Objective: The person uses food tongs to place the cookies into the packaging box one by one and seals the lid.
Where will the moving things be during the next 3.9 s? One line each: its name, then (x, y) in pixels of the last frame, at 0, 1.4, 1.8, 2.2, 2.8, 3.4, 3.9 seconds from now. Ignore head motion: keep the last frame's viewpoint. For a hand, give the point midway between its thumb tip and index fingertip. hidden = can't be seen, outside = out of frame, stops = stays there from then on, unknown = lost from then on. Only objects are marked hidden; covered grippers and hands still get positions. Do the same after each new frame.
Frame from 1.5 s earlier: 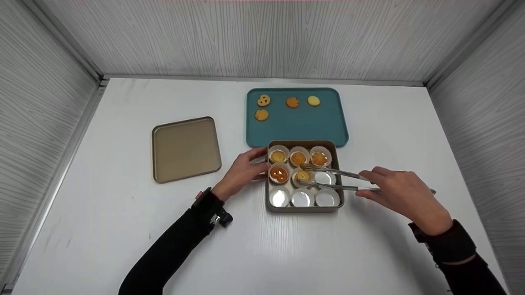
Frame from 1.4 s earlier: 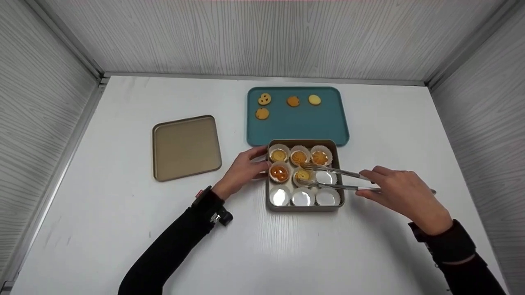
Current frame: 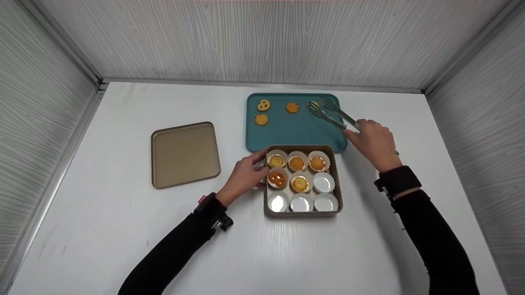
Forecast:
metal food tongs: (340, 120) (341, 120) (344, 124) (350, 135) (357, 147) (367, 165) (369, 182)
pale oval cookie: (313, 106) (318, 106) (320, 111) (323, 120) (327, 131) (329, 153) (330, 175)
right hand: (348, 129) (349, 131) (353, 134) (360, 144) (369, 157) (384, 176) (386, 187)

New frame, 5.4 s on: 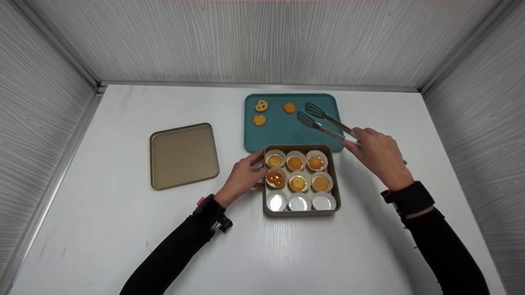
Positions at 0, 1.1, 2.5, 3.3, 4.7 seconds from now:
metal food tongs: (334, 128) (315, 114) (317, 119) (326, 129) (323, 187)
brown round cookie: (290, 107) (290, 107) (294, 106) (296, 114) (282, 184)
right hand: (345, 137) (325, 120) (327, 128) (338, 137) (344, 190)

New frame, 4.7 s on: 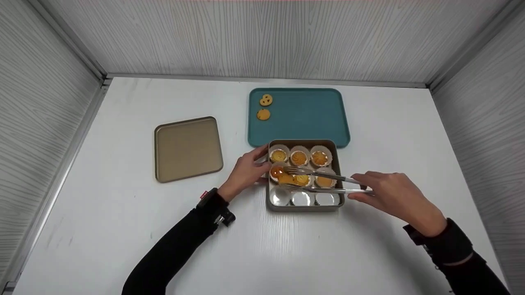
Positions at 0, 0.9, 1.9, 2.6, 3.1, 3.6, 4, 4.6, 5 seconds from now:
metal food tongs: (326, 183) (320, 192) (317, 130) (299, 118) (291, 116) (289, 116) (292, 117) (302, 120) (314, 125)
brown round cookie: (285, 179) (280, 195) stops
golden round cookie: (263, 115) (263, 115) (263, 115) (263, 115) (263, 115) (263, 113) (265, 113) (274, 113) (282, 114)
right hand: (348, 186) (338, 192) (335, 141) (314, 127) (307, 124) (302, 124) (304, 125) (317, 129) (330, 134)

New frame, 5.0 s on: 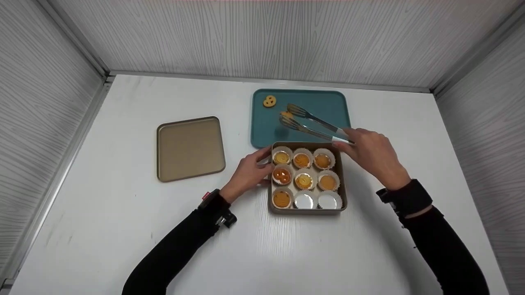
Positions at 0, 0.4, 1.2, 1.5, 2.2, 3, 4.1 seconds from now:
metal food tongs: (318, 128) (332, 140) (352, 169) (355, 180) (350, 193) (349, 192) (312, 110)
golden round cookie: (286, 116) (295, 129) (309, 161) (309, 179) (307, 197) (304, 201) (304, 201)
right hand: (334, 138) (348, 150) (367, 177) (372, 184) (367, 192) (366, 191) (327, 123)

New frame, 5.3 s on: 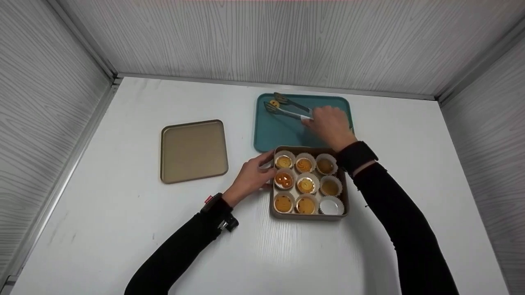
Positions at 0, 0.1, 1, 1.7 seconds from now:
metal food tongs: (295, 110) (295, 110) (313, 124) (335, 144)
pretzel-shaped cookie: (274, 104) (274, 104) (287, 114) (302, 130)
right hand: (307, 121) (308, 121) (328, 136) (348, 155)

